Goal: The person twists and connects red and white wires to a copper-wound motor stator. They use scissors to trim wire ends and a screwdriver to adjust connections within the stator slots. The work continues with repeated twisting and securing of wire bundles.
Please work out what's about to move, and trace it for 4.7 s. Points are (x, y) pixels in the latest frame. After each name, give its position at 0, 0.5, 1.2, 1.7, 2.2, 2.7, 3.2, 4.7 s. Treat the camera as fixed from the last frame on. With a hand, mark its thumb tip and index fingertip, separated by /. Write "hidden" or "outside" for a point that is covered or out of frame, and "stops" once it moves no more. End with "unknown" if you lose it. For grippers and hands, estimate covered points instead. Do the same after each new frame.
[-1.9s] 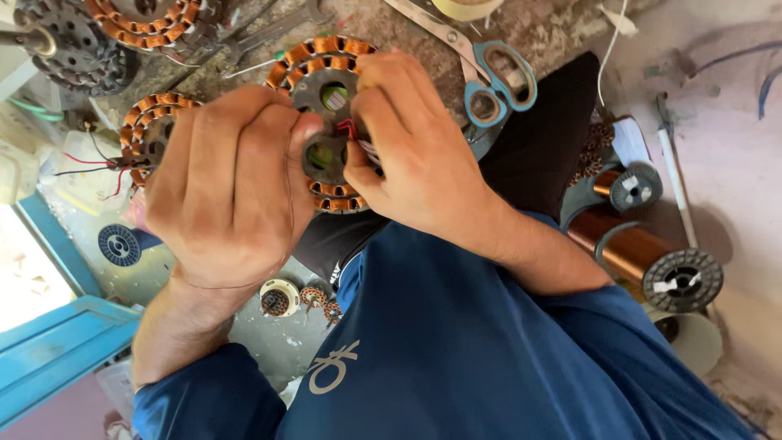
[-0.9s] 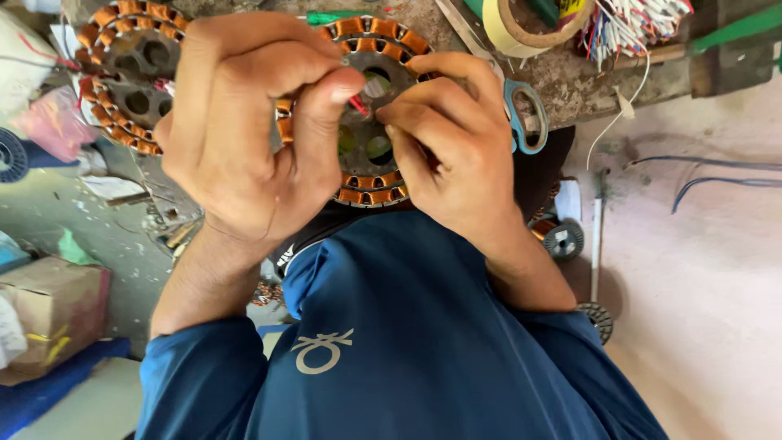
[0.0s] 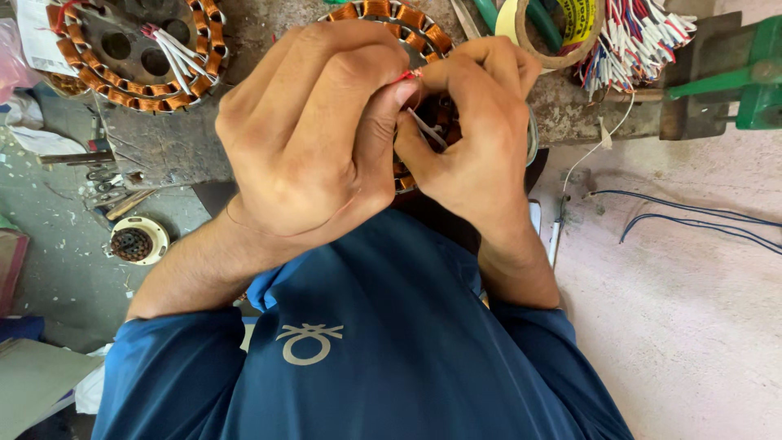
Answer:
red and black lead wires: (407, 76) (392, 96) (380, 93) (379, 126) (376, 107) (371, 107) (370, 107) (375, 128)
left hand: (384, 81)/(383, 71) (375, 71)/(371, 65) (369, 120)/(360, 90) (371, 146)/(358, 113) (374, 104)/(358, 91) (366, 111)/(355, 102) (367, 117)/(349, 105) (336, 118)/(329, 111)
right hand: (405, 113)/(417, 92) (390, 149)/(397, 125) (389, 123)/(403, 106) (384, 129)/(401, 109) (385, 130)/(405, 110) (399, 163)/(399, 147) (388, 168)/(391, 143) (391, 159)/(386, 124)

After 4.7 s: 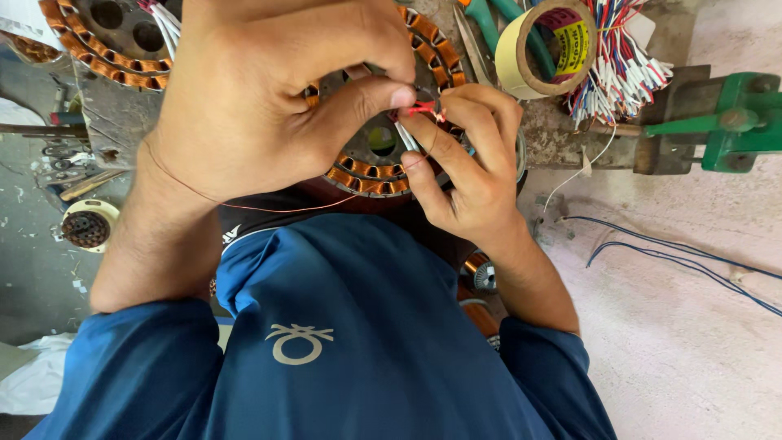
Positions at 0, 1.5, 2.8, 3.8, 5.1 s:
red and black lead wires: (422, 108) (397, 90) (428, 107) (447, 91) (416, 85)
left hand: (382, 93)/(383, 83) (362, 61)/(378, 59) (384, 114)/(386, 88) (406, 119)/(414, 78) (412, 114)/(426, 50)
right hand: (406, 151)/(408, 115) (398, 151)/(399, 112) (410, 149)/(429, 115) (404, 148)/(415, 125) (425, 102)/(436, 73)

